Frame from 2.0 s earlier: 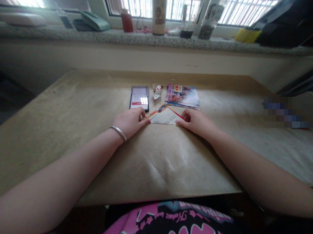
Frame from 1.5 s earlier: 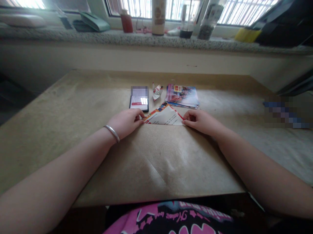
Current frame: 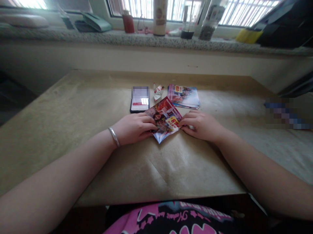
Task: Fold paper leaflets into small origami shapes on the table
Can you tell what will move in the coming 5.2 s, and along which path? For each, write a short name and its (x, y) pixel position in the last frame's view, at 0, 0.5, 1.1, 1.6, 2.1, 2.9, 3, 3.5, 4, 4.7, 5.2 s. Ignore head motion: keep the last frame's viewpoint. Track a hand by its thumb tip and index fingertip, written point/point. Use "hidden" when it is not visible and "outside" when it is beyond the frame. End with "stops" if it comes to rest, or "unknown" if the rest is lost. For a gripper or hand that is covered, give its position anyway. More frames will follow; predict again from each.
left hand: (155, 133)/(158, 131) (154, 132)/(152, 134) (160, 140)/(157, 133) (155, 123)/(154, 127) (153, 124)/(148, 127) (152, 132)/(154, 126) (152, 129)/(154, 126) (154, 129)/(154, 126) (154, 128)/(154, 124) (156, 130)/(158, 123) (158, 131)/(162, 124)
right hand: (183, 128)/(179, 128) (177, 132)/(173, 133) (175, 130)/(171, 133) (174, 129)/(170, 130) (171, 128)/(167, 128) (172, 127)/(167, 125) (173, 127)/(167, 125) (173, 127)/(169, 126) (173, 127)/(169, 127) (172, 127)/(170, 127) (174, 126)/(173, 127)

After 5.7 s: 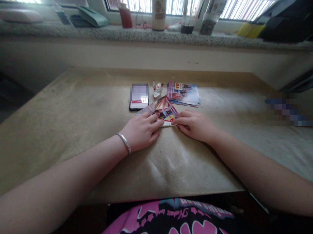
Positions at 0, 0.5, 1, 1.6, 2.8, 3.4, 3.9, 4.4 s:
left hand: (160, 132)/(164, 123) (160, 132)/(164, 123) (160, 132)/(163, 123) (159, 132)/(163, 123) (160, 132)/(163, 124) (160, 133)/(163, 123) (159, 140)/(167, 127) (156, 135)/(164, 129)
right hand: (178, 125)/(172, 126) (184, 125)/(177, 128) (189, 124)/(183, 127) (194, 123)/(189, 127) (183, 125)/(174, 128) (178, 127)/(169, 128) stops

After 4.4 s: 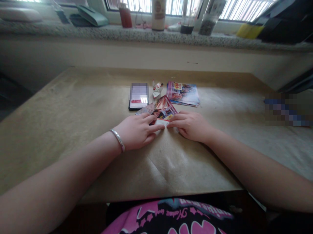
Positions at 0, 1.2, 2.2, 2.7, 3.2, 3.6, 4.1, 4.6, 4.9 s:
left hand: (155, 135)/(163, 128) (147, 132)/(155, 132) (143, 132)/(150, 133) (147, 131)/(158, 131) (144, 128)/(152, 133) (141, 129)/(148, 133) (142, 127)/(144, 132) (152, 129)/(156, 126) (156, 131)/(157, 129)
right hand: (177, 127)/(168, 128) (179, 127)/(169, 128) (173, 131)/(162, 129) (177, 128)/(167, 129) (187, 125)/(175, 129) (192, 123)/(184, 128) (195, 122)/(187, 128) (193, 116)/(187, 117) (189, 116)/(179, 115)

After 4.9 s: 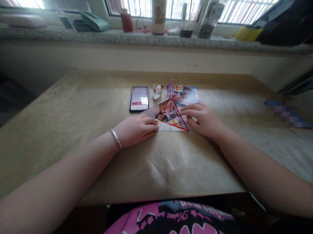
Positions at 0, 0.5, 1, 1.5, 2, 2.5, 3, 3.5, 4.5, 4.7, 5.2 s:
colorful printed paper leaflet: (167, 117) (173, 126) (173, 129) (171, 114) (169, 116) (169, 115) (173, 120) (176, 119) (174, 119) (171, 119) (172, 120)
left hand: (155, 132)/(156, 130) (158, 133)/(161, 135) (154, 129)/(159, 129) (155, 131)/(163, 124) (156, 131)/(162, 126) (156, 127)/(159, 125) (156, 134)/(164, 126) (157, 136)/(165, 125) (158, 136)/(168, 130) (158, 134)/(171, 129) (158, 134)/(168, 131)
right hand: (188, 118)/(178, 116) (182, 117)/(175, 115) (184, 118)/(179, 120) (184, 114)/(178, 110) (178, 126)/(174, 118) (183, 125)/(174, 122) (179, 132)/(178, 135) (179, 120)/(183, 123) (176, 123)/(176, 122) (173, 124)/(175, 125) (171, 123)/(176, 123)

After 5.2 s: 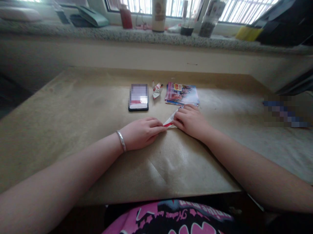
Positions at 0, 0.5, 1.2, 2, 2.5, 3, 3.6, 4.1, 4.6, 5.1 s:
left hand: (159, 133)/(168, 130) (159, 133)/(167, 130) (159, 133)/(166, 130) (160, 133)/(165, 130) (158, 133)/(163, 130) (155, 133)/(161, 132) (156, 131)/(165, 129) (158, 133)/(164, 126) stops

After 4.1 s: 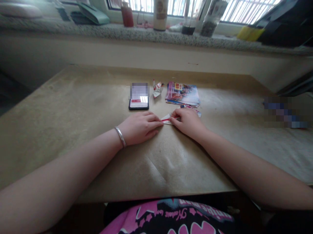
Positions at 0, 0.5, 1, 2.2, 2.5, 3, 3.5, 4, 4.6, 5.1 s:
colorful printed paper leaflet: (170, 118) (171, 117) (170, 117) (172, 112) (172, 113) (173, 113) (175, 113) stops
right hand: (170, 118)/(173, 120) (173, 118)/(175, 119) (172, 118)/(172, 117) (171, 127)/(166, 124) (172, 126)/(166, 125) (179, 123)/(172, 124) (183, 123)/(177, 124) (188, 122)/(179, 123) (201, 120)/(189, 121) (201, 116)/(196, 119)

